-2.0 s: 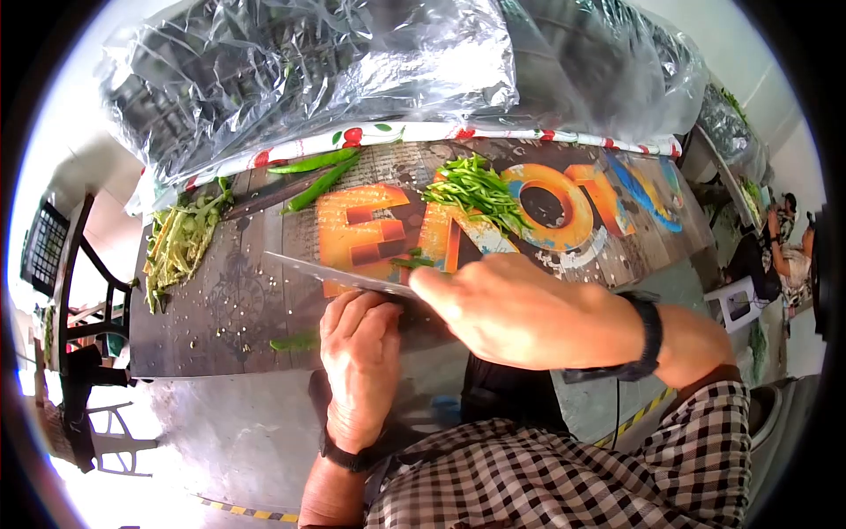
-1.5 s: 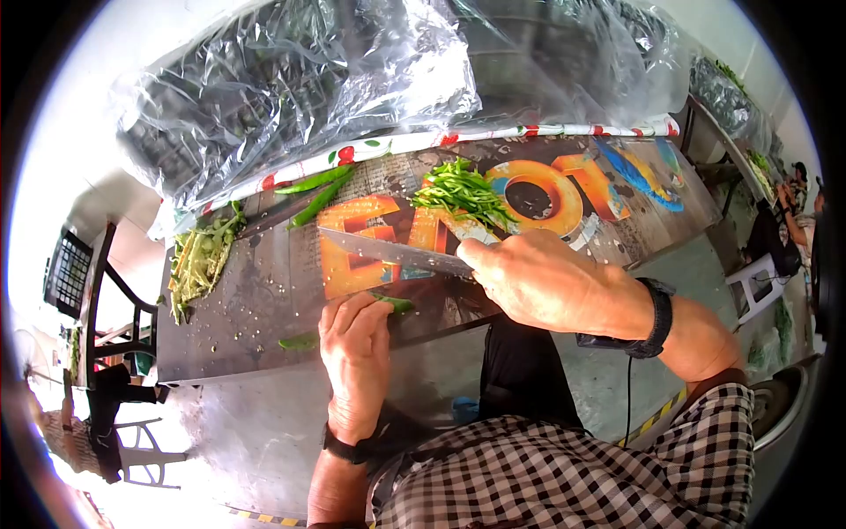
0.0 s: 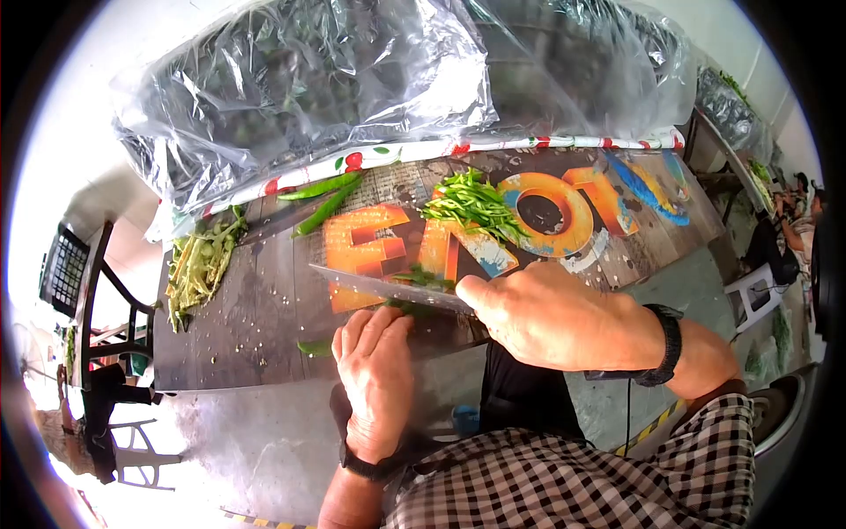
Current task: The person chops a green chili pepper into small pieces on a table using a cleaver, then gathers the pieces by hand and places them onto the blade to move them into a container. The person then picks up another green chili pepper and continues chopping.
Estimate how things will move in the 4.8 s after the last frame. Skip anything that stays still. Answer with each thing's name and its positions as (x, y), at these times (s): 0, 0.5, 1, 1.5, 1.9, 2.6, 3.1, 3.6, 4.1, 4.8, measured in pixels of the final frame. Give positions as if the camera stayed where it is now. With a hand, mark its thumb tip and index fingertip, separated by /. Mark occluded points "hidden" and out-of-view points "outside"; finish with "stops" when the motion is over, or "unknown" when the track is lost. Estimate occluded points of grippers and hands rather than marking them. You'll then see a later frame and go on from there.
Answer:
steel cleaver with red handle: (412, 294) (389, 292) (400, 305) (346, 304) (421, 273) (357, 308) (413, 288) (390, 309) (392, 281) (470, 263)
green chili pepper: (394, 309) (393, 311) (323, 348) (320, 348) (398, 316) (321, 348) (393, 317) (322, 347) (323, 348) (418, 304)
right hand: (489, 320)/(494, 306) (477, 318)/(473, 300) (491, 329)/(489, 311) (424, 319)/(421, 306) (502, 302)/(495, 283) (442, 335)/(440, 317) (491, 311)/(498, 302) (476, 330)/(479, 317) (471, 301)/(471, 288) (527, 288)/(530, 275)

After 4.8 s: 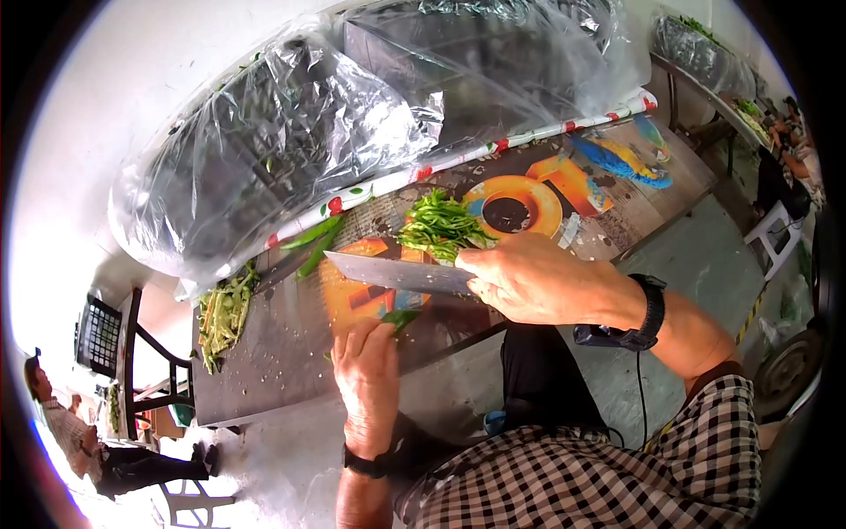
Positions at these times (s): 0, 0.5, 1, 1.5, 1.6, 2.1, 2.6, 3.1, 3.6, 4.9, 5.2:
steel cleaver with red handle: (420, 276) (399, 296) (392, 305) (359, 301) (356, 304) (396, 292) (374, 305) (398, 271) (408, 267) (350, 299) (400, 278)
green chili pepper: (395, 319) (402, 315) (337, 347) (337, 346) (337, 347) (402, 321) (338, 348) (404, 320) (406, 311) (341, 339) (397, 314)
right hand: (477, 288)/(478, 276) (463, 303)/(474, 300) (456, 312)/(468, 307) (420, 315)/(422, 302) (420, 312)/(421, 303) (456, 302)/(461, 292) (440, 315)/(445, 306) (457, 280)/(462, 274) (464, 274)/(470, 269) (417, 307)/(414, 295) (461, 283)/(465, 277)

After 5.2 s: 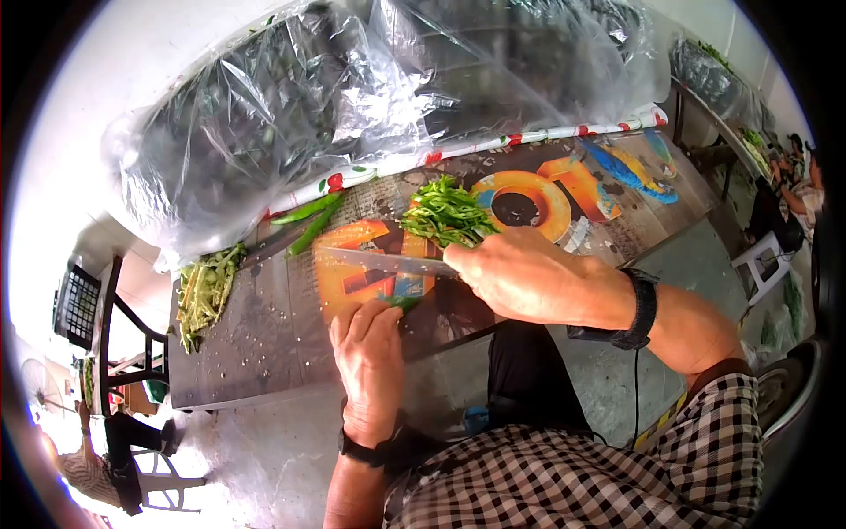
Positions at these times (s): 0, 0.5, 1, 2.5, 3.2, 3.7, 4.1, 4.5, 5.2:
steel cleaver with red handle: (407, 264) (391, 289) (355, 285) (379, 284) (410, 265) (410, 269) (401, 282) (392, 288) (376, 280)
right hand: (473, 277)/(477, 271) (464, 294)/(468, 289) (420, 296)/(422, 285) (452, 300)/(458, 293) (476, 280)/(476, 272) (471, 275)/(477, 277) (466, 290)/(473, 292) (461, 303)/(469, 296) (443, 293)/(446, 286)

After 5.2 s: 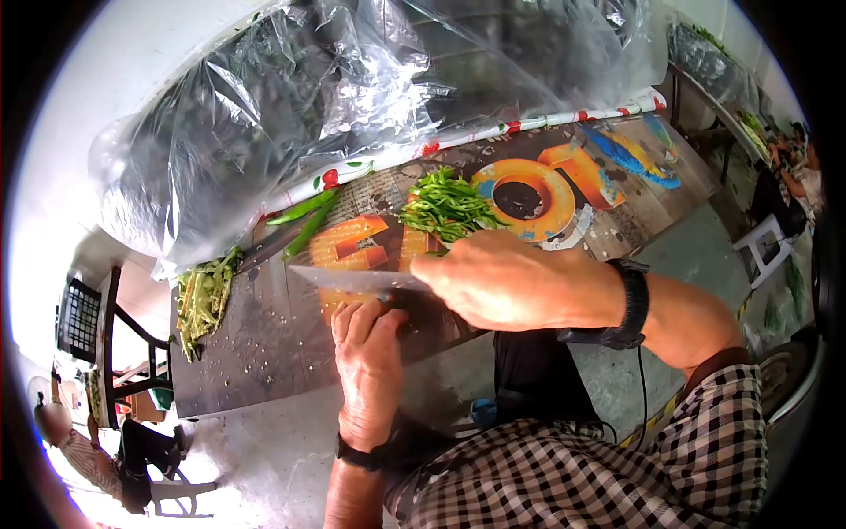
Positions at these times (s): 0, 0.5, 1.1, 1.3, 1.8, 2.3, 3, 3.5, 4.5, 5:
steel cleaver with red handle: (377, 280) (395, 289) (335, 295) (357, 290) (392, 288) (357, 295) (404, 273) (406, 289) (352, 296) (408, 274)
green chili pepper: hidden (401, 310) (399, 310) (398, 310) (396, 310) (397, 310) (398, 311) (404, 310) (377, 315) (364, 317)
left hand: (393, 331)/(399, 317) (390, 327)/(398, 319) (391, 331)/(398, 320) (388, 333)/(395, 319) (387, 331)/(395, 321) (387, 336)/(396, 322) (385, 331)/(391, 317) (387, 331)/(397, 317) (384, 331)/(392, 319) (356, 335)/(354, 313)
right hand: (448, 291)/(451, 283) (468, 295)/(474, 294) (407, 309)/(405, 295) (429, 302)/(430, 288) (466, 298)/(474, 295) (431, 309)/(436, 297) (470, 283)/(473, 277) (486, 298)/(492, 292) (418, 306)/(420, 294) (467, 281)/(462, 276)

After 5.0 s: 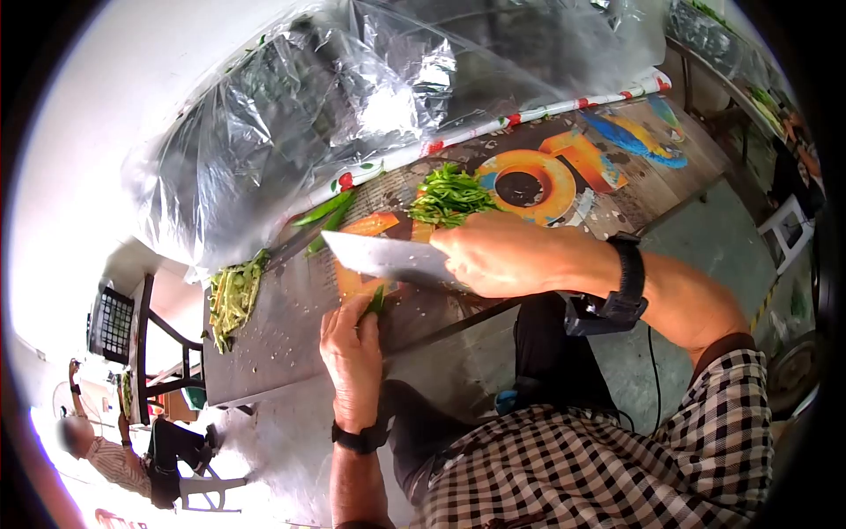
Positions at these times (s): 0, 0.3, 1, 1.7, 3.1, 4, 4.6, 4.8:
steel cleaver with red handle: (410, 261) (415, 262) (417, 272) (431, 290) (447, 320) (481, 349) (488, 346) (493, 320)
left hand: (368, 320)/(366, 299) (350, 315)/(352, 304) (368, 318)/(369, 312) (381, 319)/(381, 313) (379, 323)/(383, 316) (378, 324)/(381, 314) (381, 323)/(383, 311) (378, 323)/(381, 306)
right hand: (463, 265)/(460, 261) (456, 269)/(460, 269) (455, 279)/(453, 287) (464, 300)/(458, 306) (481, 334)/(490, 334) (540, 386)/(557, 364) (543, 366)/(555, 356) (550, 337)/(555, 341)

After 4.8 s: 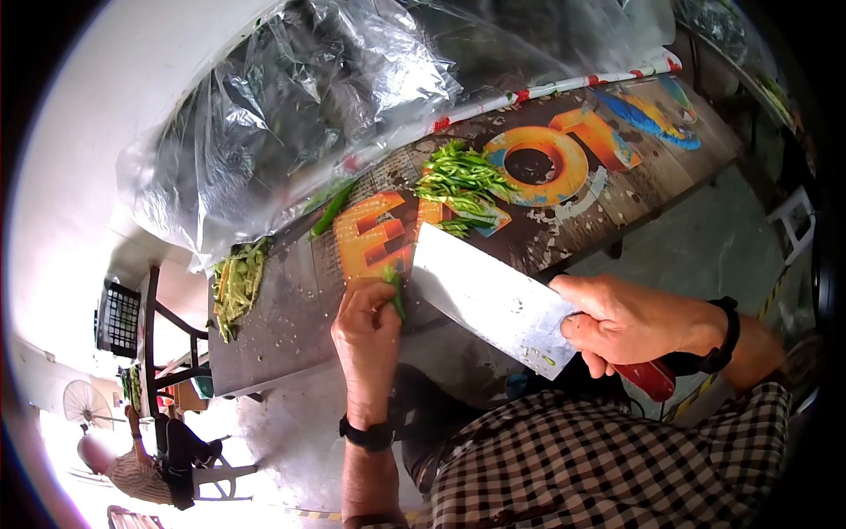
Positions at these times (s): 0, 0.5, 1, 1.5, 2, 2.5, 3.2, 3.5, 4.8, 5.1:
steel cleaver with red handle: (505, 304) (493, 282) (487, 279) (496, 274) (485, 243) (472, 238) (465, 271) (460, 281) (444, 275) (418, 267)
green chili pepper: (394, 288) (400, 283) (404, 280) (408, 274) (408, 272) (406, 276) (401, 284) (400, 284) (404, 276) (405, 278)
left hand: (384, 308)/(387, 290) (383, 302)/(382, 269) (396, 301)/(398, 280) (406, 295)/(405, 275) (397, 298)/(397, 281) (387, 293)/(388, 275) (392, 295)/(388, 286) (391, 298)/(389, 291) (389, 302)/(396, 280) (389, 300)/(393, 277)
right hand: (566, 323)/(570, 327) (552, 304)/(544, 304) (542, 300)/(540, 301) (548, 292)/(527, 283) (541, 266)/(525, 256) (545, 260)/(527, 245) (533, 292)/(511, 264) (533, 304)/(511, 276) (525, 306)/(514, 284) (483, 287)/(492, 274)

